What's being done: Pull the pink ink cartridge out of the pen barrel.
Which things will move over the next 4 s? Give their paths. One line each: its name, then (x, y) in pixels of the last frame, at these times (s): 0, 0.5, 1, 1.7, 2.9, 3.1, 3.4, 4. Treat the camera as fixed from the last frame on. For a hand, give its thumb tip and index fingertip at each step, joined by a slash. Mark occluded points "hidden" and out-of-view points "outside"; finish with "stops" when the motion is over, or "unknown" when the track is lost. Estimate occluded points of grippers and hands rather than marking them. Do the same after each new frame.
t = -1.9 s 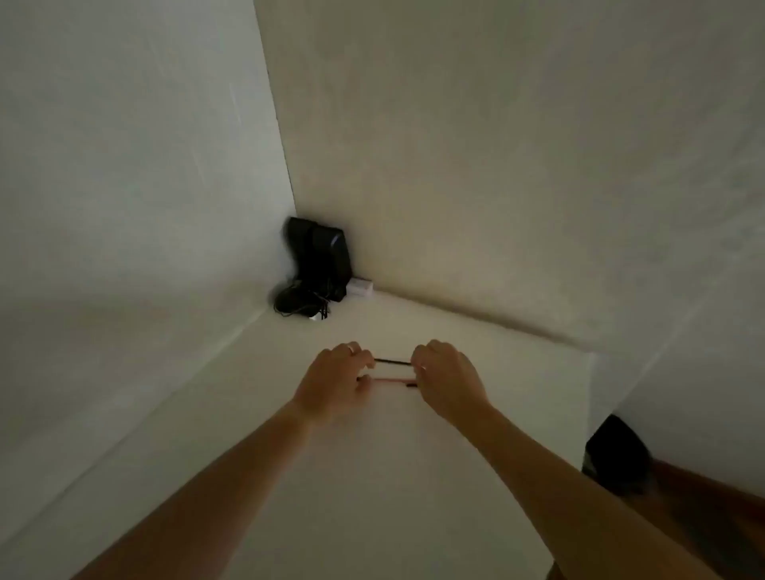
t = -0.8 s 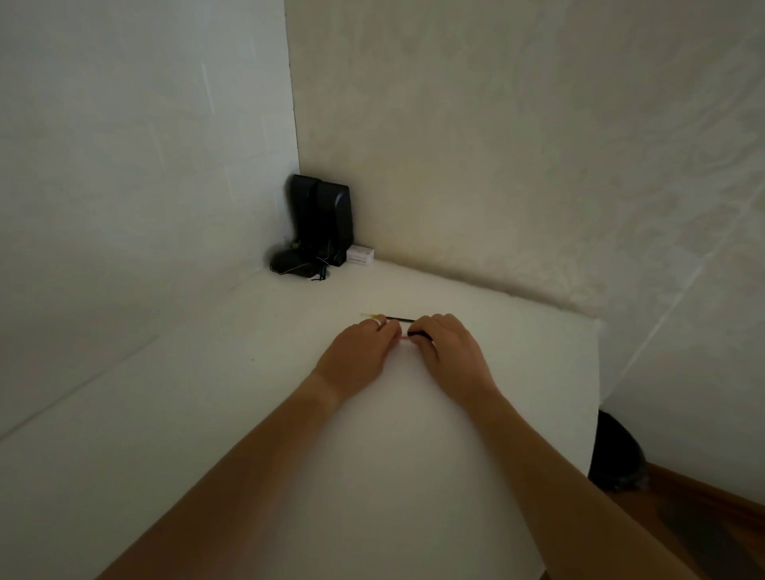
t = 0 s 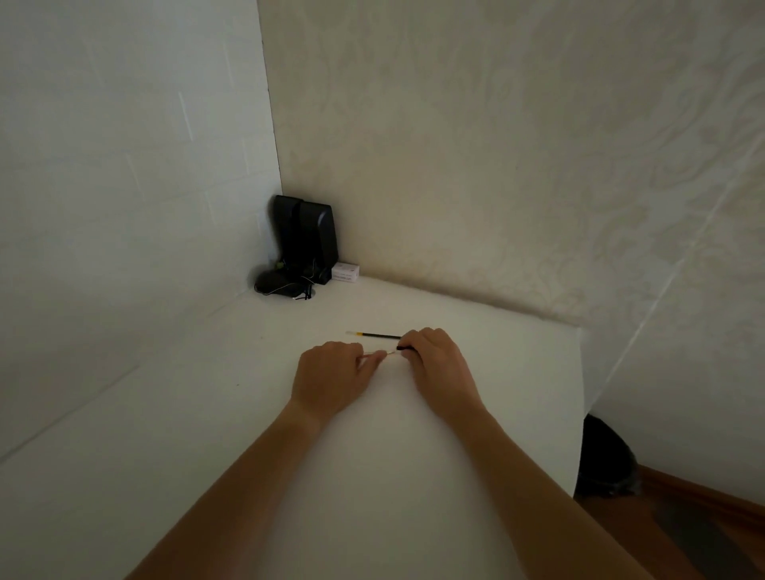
pen cap with black clip: (405, 349) (438, 333) (430, 338) hidden hidden hidden hidden hidden
left hand: (381, 353)/(346, 374) (362, 347)/(366, 349) (364, 348)/(369, 345) (363, 352)/(375, 350) (366, 344)/(373, 346) stops
right hand: (409, 347)/(404, 349) (456, 349)/(446, 337) (440, 335)/(436, 337) (400, 352)/(403, 358) (400, 349)/(402, 355) (396, 349)/(400, 353) (398, 346)/(400, 353) (402, 346)/(403, 357)

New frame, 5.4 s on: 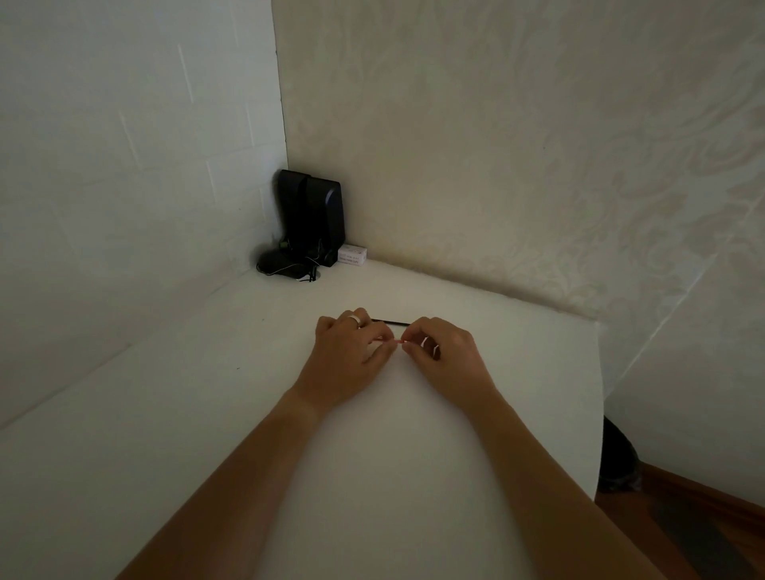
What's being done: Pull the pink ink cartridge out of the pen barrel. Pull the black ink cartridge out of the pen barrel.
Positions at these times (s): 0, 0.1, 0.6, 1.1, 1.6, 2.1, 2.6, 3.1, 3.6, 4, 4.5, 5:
clear pen barrel: (374, 341) (370, 342) (358, 336) (353, 334) (355, 338) (357, 340) (358, 337) (331, 329) (334, 330) (334, 329) (331, 329) (328, 328)
pink ink cartridge: (384, 341) (382, 342) (390, 336) (383, 331) (384, 338) (386, 340) (391, 337) (408, 324) (411, 303) (396, 310) stops
gold pen tip: hidden hidden (415, 337) (446, 327) hidden hidden hidden (437, 338) (437, 338) hidden hidden hidden
left hand: (389, 338)/(390, 337) (393, 338)/(381, 342) (381, 333)/(362, 345) (382, 329)/(355, 346) (383, 335)/(360, 348) (385, 336)/(362, 349) (388, 331)/(366, 344) (356, 321)/(347, 330) (348, 329)/(361, 331) (353, 329)/(363, 328) (349, 327)/(361, 325) (342, 326)/(355, 323)
right hand: (408, 344)/(406, 343) (405, 346)/(404, 346) (419, 340)/(415, 336) (455, 329)/(446, 324) (436, 337)/(427, 324) (444, 335)/(439, 325) (409, 338)/(407, 330) (455, 330)/(448, 328) (451, 308)/(445, 306) (437, 308)/(429, 303) (420, 316)/(411, 317) (447, 334)/(434, 327)

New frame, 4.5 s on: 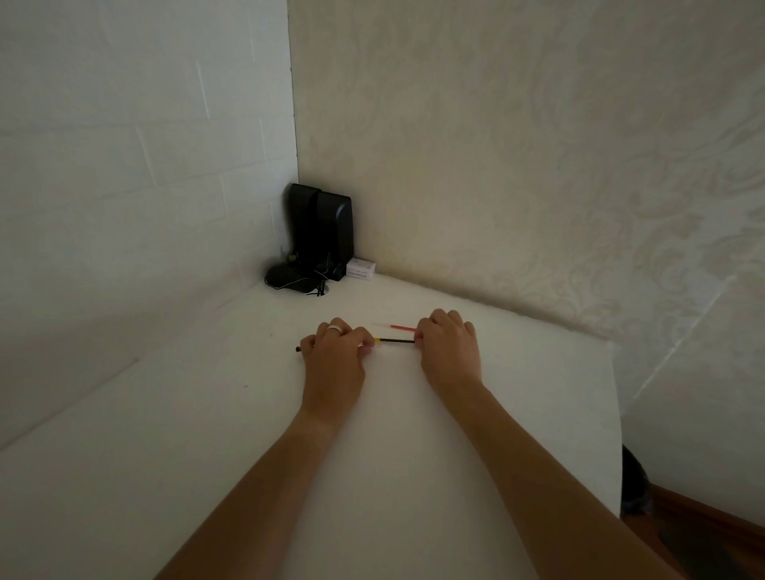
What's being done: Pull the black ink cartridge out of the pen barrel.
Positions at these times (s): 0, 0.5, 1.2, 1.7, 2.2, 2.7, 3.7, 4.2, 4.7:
clear pen barrel: (341, 347) (337, 346) (338, 344) (352, 345) (361, 350) (366, 353) (362, 355) (365, 355) (369, 357)
black ink cartridge: (397, 341) (413, 345) (410, 344) (396, 350) (391, 353) stops
left hand: (359, 345)/(371, 342) (352, 343)/(365, 340) (348, 345)/(365, 342) (370, 346)/(383, 341) (380, 350)/(391, 347) (384, 351)/(396, 348) (376, 350)/(390, 348) (383, 352)/(395, 351) (390, 354)/(402, 353)
right hand: (431, 334)/(421, 335) (459, 353)/(445, 346) (456, 351)/(441, 344) (422, 353)/(413, 338) (420, 352)/(417, 354) (418, 351)/(421, 343) (425, 355)/(420, 354) (420, 356)/(416, 354) (414, 360)/(411, 354)

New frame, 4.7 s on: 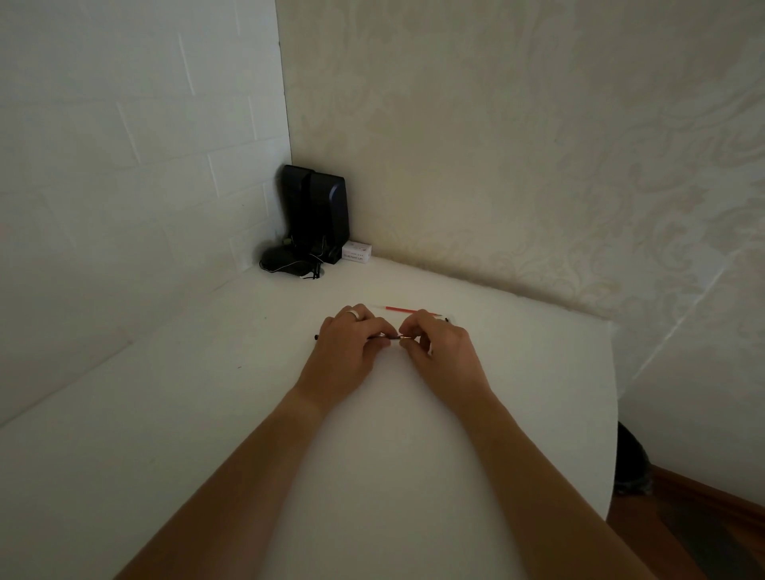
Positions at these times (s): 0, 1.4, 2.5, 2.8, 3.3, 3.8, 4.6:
left hand: (384, 335)/(396, 333) (382, 335)/(392, 334) (384, 335)/(393, 334) (384, 334)/(394, 335) (385, 334)/(394, 334) (380, 338)/(388, 338) (373, 327)/(384, 321)
right hand: (408, 340)/(405, 334) (405, 342)/(404, 335) (406, 334)/(407, 340) (404, 337)/(405, 338) (404, 335)/(404, 337) (401, 337)/(399, 341) (461, 320)/(459, 317)

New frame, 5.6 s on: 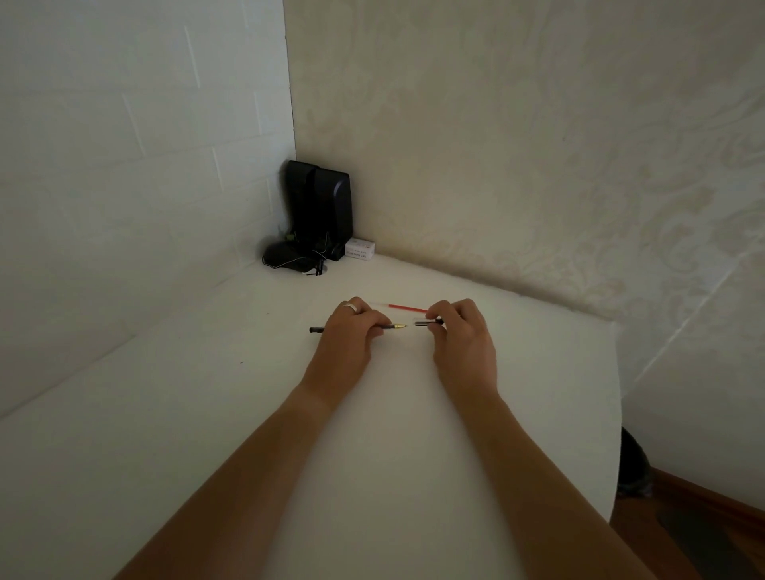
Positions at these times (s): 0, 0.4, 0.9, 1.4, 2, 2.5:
clear pen barrel: (359, 328) (365, 335) (365, 336) (365, 337) (382, 333) (384, 333)
pen cap with black clip: (428, 323) (404, 337) (398, 342) (403, 338) (419, 338) (419, 339)
left hand: (372, 325)/(388, 321) (381, 330)/(394, 319) (381, 336)/(393, 329) (387, 333)/(396, 325) (356, 327)/(374, 325) (357, 325)/(374, 326)
right hand: (437, 323)/(432, 318) (412, 333)/(408, 329) (413, 338)/(407, 337) (412, 335)/(407, 331) (436, 330)/(428, 332) (436, 329)/(432, 331)

